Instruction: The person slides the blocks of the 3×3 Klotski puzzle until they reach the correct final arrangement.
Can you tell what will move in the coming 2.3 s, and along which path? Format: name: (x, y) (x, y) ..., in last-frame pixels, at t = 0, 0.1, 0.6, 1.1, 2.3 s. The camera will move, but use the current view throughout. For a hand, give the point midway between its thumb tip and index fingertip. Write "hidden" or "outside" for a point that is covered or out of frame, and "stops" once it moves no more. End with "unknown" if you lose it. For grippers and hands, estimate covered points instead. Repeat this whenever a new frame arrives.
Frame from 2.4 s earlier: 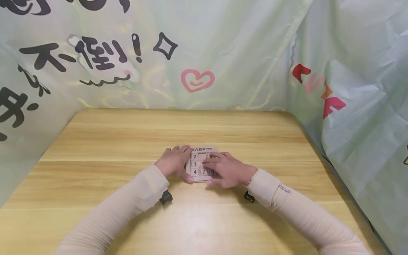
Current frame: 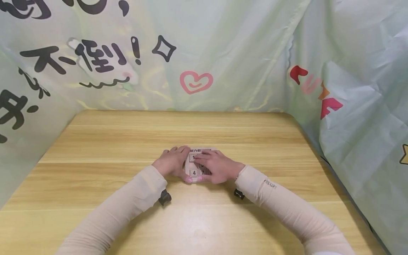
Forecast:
right hand: (198, 171) (199, 173) (201, 186) (200, 179) unknown

